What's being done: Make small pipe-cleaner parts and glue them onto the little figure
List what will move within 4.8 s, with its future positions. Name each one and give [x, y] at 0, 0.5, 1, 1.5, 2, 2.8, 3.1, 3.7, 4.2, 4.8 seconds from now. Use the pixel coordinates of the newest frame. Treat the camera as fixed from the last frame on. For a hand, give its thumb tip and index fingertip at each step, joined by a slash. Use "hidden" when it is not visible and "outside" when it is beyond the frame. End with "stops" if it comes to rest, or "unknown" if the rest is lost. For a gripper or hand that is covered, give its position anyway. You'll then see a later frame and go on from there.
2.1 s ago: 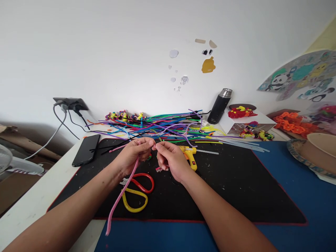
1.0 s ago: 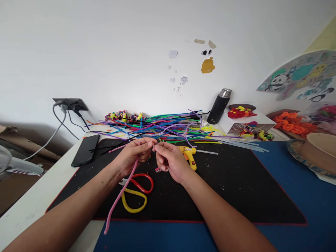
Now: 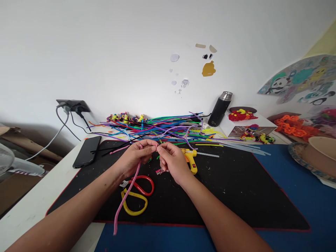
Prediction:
pink pipe cleaner: [134, 179] [133, 179] [129, 179] [131, 179] [127, 174] [118, 168] [116, 172] [108, 171] [157, 179] [153, 176]
left hand: [157, 146]/[157, 146] [156, 146]/[157, 147] [154, 144]/[154, 146] [155, 145]/[155, 146] [155, 146]/[150, 150] [142, 148]/[139, 152] [140, 154]/[138, 156] [140, 148]/[133, 153] [146, 132]/[156, 142] [146, 132]/[158, 138]
right hand: [157, 146]/[159, 152] [155, 147]/[158, 153] [157, 146]/[158, 151] [155, 148]/[158, 152] [153, 151]/[155, 155] [153, 150]/[156, 155] [152, 151]/[155, 155] [151, 152]/[153, 156] [148, 152]/[150, 159] [145, 156]/[149, 167]

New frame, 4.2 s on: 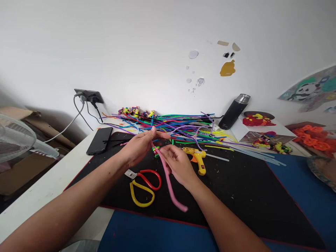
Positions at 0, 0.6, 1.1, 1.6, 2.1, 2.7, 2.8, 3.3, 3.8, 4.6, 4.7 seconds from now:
pink pipe cleaner: [167, 175] [163, 172] [171, 176] [166, 173] [171, 173] [170, 177] [170, 177] [168, 163] [170, 168] stops
left hand: [160, 128]/[168, 139] [161, 128]/[170, 135] [157, 145]/[159, 149] [165, 145]/[161, 148] [162, 146]/[157, 151] [158, 155]/[152, 157] [160, 154]/[153, 156] [165, 145]/[159, 147] [165, 149]/[163, 149] [168, 147]/[161, 151] [168, 146]/[161, 150]
right hand: [160, 148]/[160, 155] [157, 152]/[159, 162] [162, 152]/[166, 162] [162, 150]/[164, 160] [163, 150]/[166, 161] [160, 154]/[163, 165] [160, 153]/[163, 164] [164, 146]/[165, 155] stops

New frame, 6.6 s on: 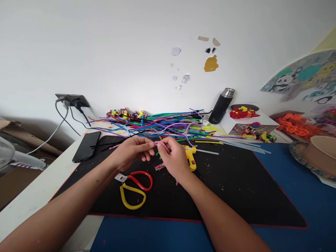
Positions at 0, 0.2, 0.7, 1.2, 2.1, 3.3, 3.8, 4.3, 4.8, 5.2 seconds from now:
pink pipe cleaner: [167, 150] [165, 150] [164, 150] [166, 152] [159, 144] [164, 164] [165, 163] [158, 158] stops
right hand: [158, 144]/[159, 148] [157, 145]/[158, 149] [154, 146]/[154, 148] [157, 145]/[157, 150] [157, 140]/[158, 146] [153, 144]/[153, 151] [152, 145]/[152, 150] [150, 149]/[150, 155] [151, 147]/[151, 153] [150, 150]/[150, 156]

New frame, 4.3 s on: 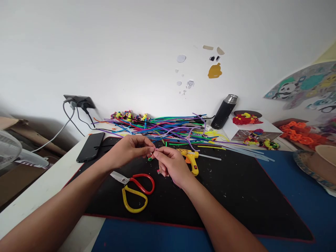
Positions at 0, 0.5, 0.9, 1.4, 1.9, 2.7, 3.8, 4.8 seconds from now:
pink pipe cleaner: [162, 162] [162, 162] [160, 162] [159, 162] [159, 157] [163, 155] [164, 160] [164, 166]
right hand: [154, 152]/[153, 158] [155, 151]/[154, 156] [153, 153]/[154, 160] [152, 154]/[152, 161] [155, 155]/[153, 159] [161, 146]/[162, 156] [159, 148]/[159, 156] [157, 149]/[156, 156]

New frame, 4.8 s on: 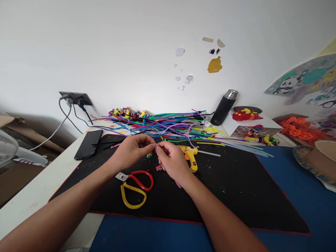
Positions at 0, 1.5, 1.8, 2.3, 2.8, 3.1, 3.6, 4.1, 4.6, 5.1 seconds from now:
pink pipe cleaner: [163, 162] [166, 169] [167, 173] [170, 173] [168, 173] [169, 168] [168, 170] stops
right hand: [155, 146]/[154, 153] [157, 148]/[156, 153] [159, 147]/[160, 153] [159, 146]/[160, 151] [161, 143]/[163, 150] [159, 142]/[160, 148] [155, 146]/[158, 151] [154, 147]/[155, 152] stops

